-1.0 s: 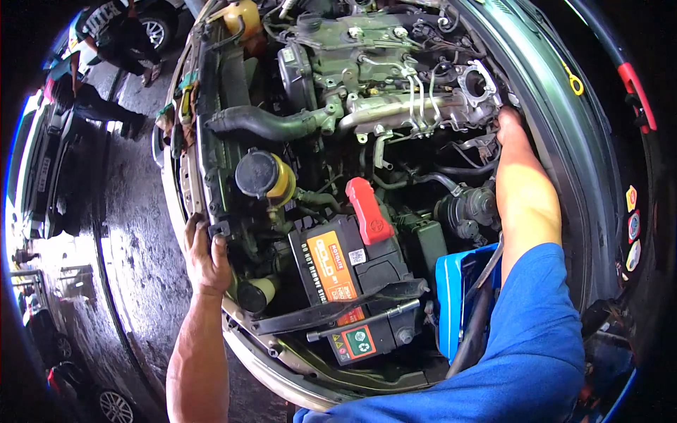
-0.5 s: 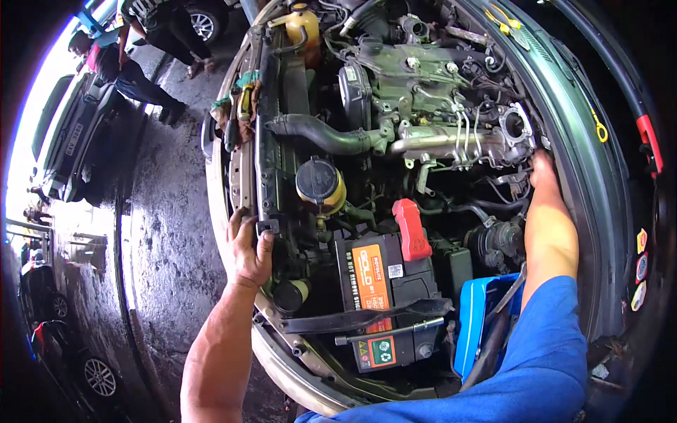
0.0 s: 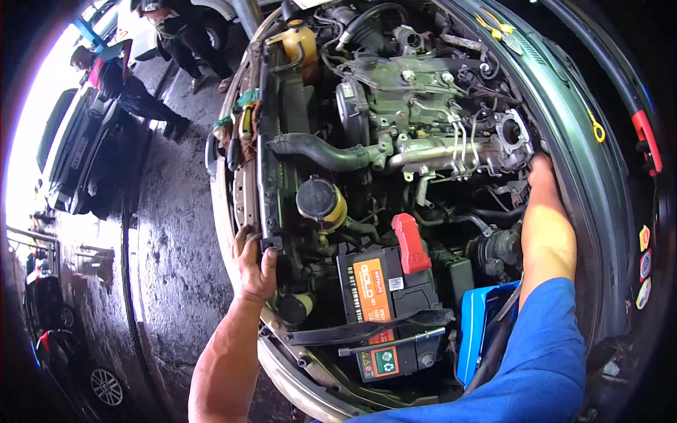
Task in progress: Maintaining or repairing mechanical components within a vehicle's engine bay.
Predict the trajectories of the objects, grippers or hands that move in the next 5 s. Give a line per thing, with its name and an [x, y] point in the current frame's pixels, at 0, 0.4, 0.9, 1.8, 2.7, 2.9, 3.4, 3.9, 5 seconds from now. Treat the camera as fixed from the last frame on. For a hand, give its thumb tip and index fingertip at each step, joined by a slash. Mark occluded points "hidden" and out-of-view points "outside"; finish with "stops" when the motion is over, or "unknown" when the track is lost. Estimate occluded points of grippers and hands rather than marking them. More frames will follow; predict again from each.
right hand: [534, 150]/[531, 148] [534, 153]/[530, 152] [534, 153]/[532, 151] [530, 159]/[530, 160] [531, 157]/[529, 159] [529, 160]/[526, 162] [538, 155]/[538, 155] [534, 147]/[529, 147] [535, 147]/[531, 145]

